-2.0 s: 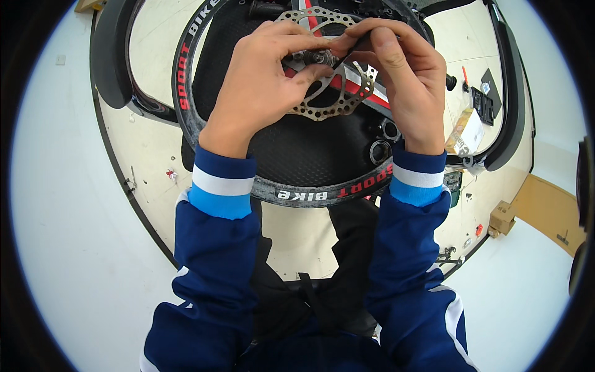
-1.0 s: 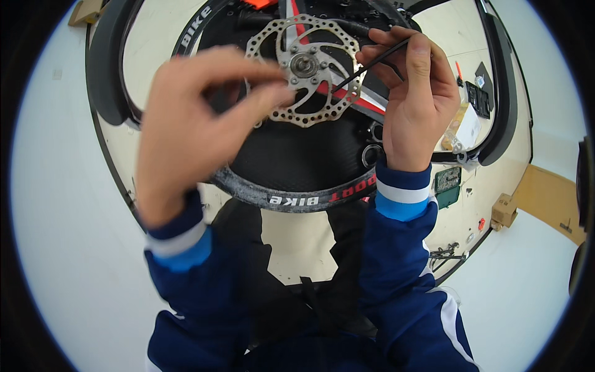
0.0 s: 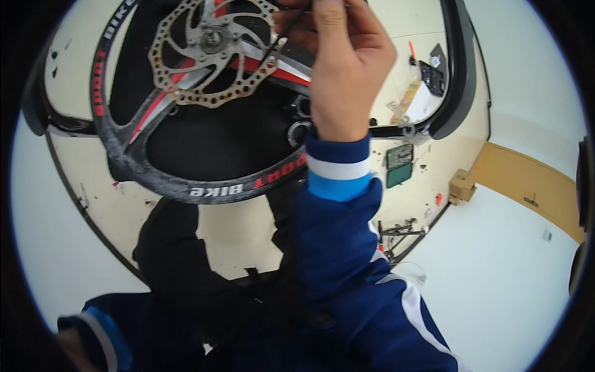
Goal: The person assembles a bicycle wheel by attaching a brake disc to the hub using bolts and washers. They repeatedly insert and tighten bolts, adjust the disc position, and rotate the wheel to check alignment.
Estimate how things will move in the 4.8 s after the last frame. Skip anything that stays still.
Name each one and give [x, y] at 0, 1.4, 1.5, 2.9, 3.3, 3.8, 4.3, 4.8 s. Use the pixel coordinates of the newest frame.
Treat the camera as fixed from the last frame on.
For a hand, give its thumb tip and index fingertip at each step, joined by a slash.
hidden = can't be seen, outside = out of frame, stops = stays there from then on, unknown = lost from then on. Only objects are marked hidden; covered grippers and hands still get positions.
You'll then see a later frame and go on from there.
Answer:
black L-shaped hex key: [290, 28] outside outside outside outside [258, 4] [242, 28] [254, 3]
left hand: [226, 327]/[239, 306] [224, 34]/[226, 16] [224, 34]/[226, 16] [228, 30]/[227, 12] [230, 29]/[228, 17] [208, 49]/[208, 28] [207, 49]/[211, 28] [213, 49]/[213, 25]
right hand: outside [235, 3]/outside [233, 4]/outside [238, 4]/outside outside [280, 0]/outside [252, 32]/[221, 34] outside

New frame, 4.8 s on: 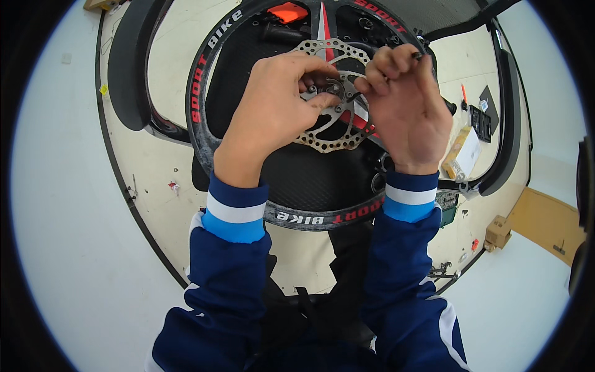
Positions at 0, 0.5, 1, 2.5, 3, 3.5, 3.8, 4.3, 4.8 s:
black three-spoke bicycle wheel with brake disc: [318, 99] [319, 99] [316, 101] [311, 106] stops
black L-shaped hex key: [383, 78] [386, 82] [389, 88] [343, 79] [355, 83] [342, 75] [336, 79] [349, 78] [319, 85]
left hand: [329, 97]/[331, 74] [272, 66]/[267, 64] [269, 75]/[260, 81] [299, 103]/[293, 96] [321, 112]/[323, 99] [310, 107]/[315, 90] [311, 105]/[310, 88] [317, 103]/[323, 90] [320, 107]/[323, 85]
right hand: [431, 61]/[404, 70] [433, 53]/[414, 73] [433, 50]/[414, 75] [374, 51]/[367, 82] [339, 97]/[322, 84] [322, 88]/[321, 72] [327, 92]/[340, 82] [338, 88]/[339, 77] [347, 86]/[326, 62]

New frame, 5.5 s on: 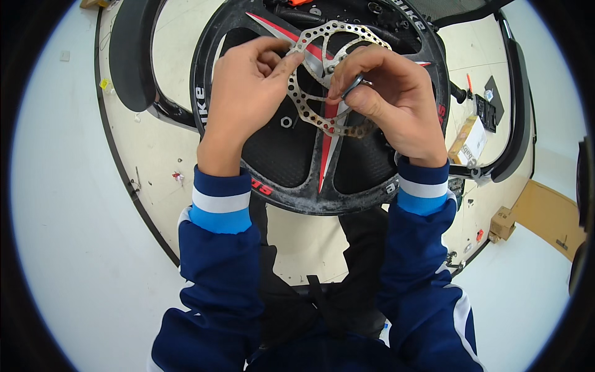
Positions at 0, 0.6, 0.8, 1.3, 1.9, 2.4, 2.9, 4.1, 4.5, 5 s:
black three-spoke bicycle wheel with brake disc: [327, 91] [326, 85] [326, 85] [318, 89] [318, 89] [318, 89] [318, 89] [318, 89] [318, 89] [312, 83]
black L-shaped hex key: [353, 86] [355, 73] [363, 64] [392, 65] [379, 34] [376, 37] [365, 31] [360, 29] [342, 35] [326, 46]
left hand: [300, 59]/[291, 51] [303, 62]/[292, 60] [304, 60]/[289, 59] [331, 58]/[338, 39] [335, 62]/[337, 52] [332, 68]/[335, 54] [328, 58]/[327, 47] [330, 58]/[327, 45] [326, 59]/[325, 46] [287, 38]/[287, 30]
right hand: [339, 101]/[337, 78] [339, 80]/[341, 68] [369, 62]/[358, 55] [391, 31]/[363, 31] [361, 44]/[355, 34] [347, 54]/[358, 38] [341, 51]/[351, 34] [340, 38]/[355, 42] [347, 23]/outside [372, 22]/[348, 8]

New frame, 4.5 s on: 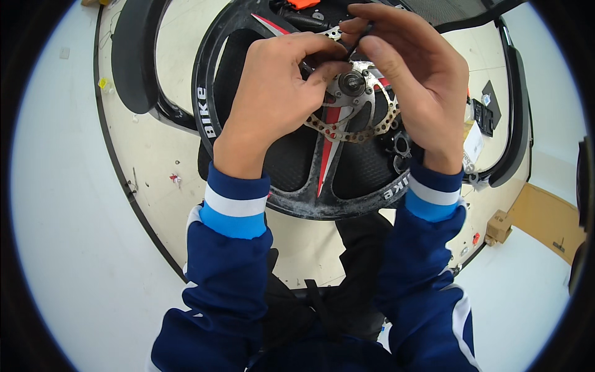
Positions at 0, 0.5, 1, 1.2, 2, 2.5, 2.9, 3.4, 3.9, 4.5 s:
black L-shaped hex key: [358, 43] [342, 53] [359, 66] [383, 41] [378, 57] [375, 56] [376, 47] [366, 34] [390, 37] [384, 32]
left hand: [338, 66]/[338, 53] [300, 43]/[299, 33] [310, 52]/[302, 54] [322, 34]/[319, 28] [341, 52]/[352, 44] [348, 58]/[357, 45] [362, 63]/[363, 45] [349, 58]/[353, 44] [357, 61]/[361, 46] [352, 62]/[357, 54]
right hand: [368, 33]/[359, 7] [388, 32]/[366, 17] [400, 60]/[396, 54] [422, 35]/[421, 27] [421, 47]/[414, 35] [421, 47]/[413, 34] [387, 31]/[385, 31] [371, 44]/[375, 38] [373, 46]/[385, 31] [379, 46]/[373, 32]

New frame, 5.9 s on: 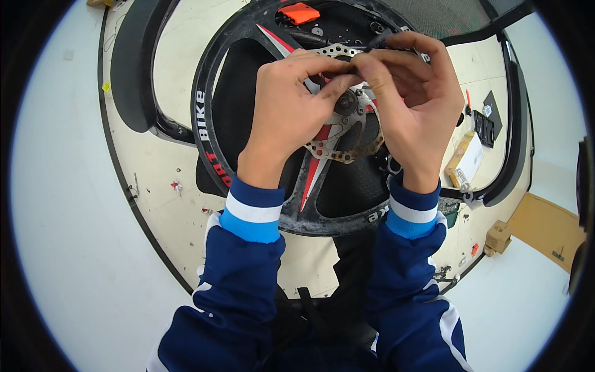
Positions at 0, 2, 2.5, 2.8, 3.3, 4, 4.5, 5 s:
black L-shaped hex key: [374, 45] [375, 91] [384, 102] [375, 107] [370, 96] [373, 112] [389, 113] [369, 110]
left hand: [346, 81]/[348, 66] [327, 61]/[323, 58] [319, 62]/[314, 57] [323, 63]/[319, 61] [322, 62]/[317, 59] [325, 63]/[321, 63] [292, 86]/[300, 102] [313, 73]/[305, 80]
right hand: [371, 59]/[383, 44] [390, 105]/[377, 93] [400, 98]/[394, 89] [386, 114]/[378, 103] [389, 110]/[373, 103] [386, 113]/[383, 103] [389, 112]/[392, 108] [376, 115]/[374, 107]

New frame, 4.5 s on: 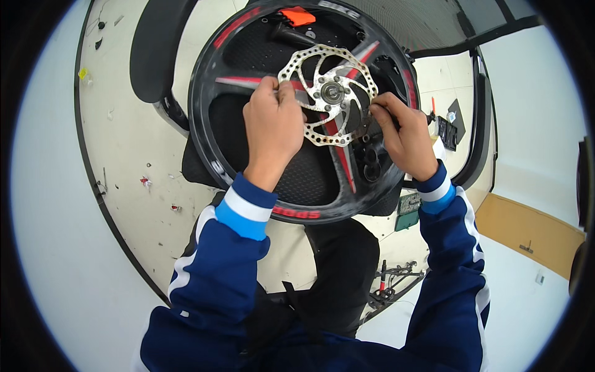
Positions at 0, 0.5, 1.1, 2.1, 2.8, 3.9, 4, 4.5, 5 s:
black L-shaped hex key: [371, 112] [352, 109] [355, 103] [356, 103] hidden [356, 110] [357, 110] [353, 107] hidden
left hand: [287, 82]/[291, 97] [309, 72]/[298, 77] [312, 73]/[299, 80] [313, 74]/[303, 85] [291, 91]/[290, 113] [319, 65]/[311, 72] [320, 65]/[312, 73] [311, 67]/[306, 79] [301, 62]/[298, 76]
right hand: [372, 110]/[374, 107] [358, 113]/[357, 106] [366, 115]/[358, 103] [370, 117]/[359, 108] [383, 81]/[382, 77] [374, 121]/[360, 111] [375, 120]/[361, 110] [370, 121]/[357, 109] [379, 103]/[377, 93]

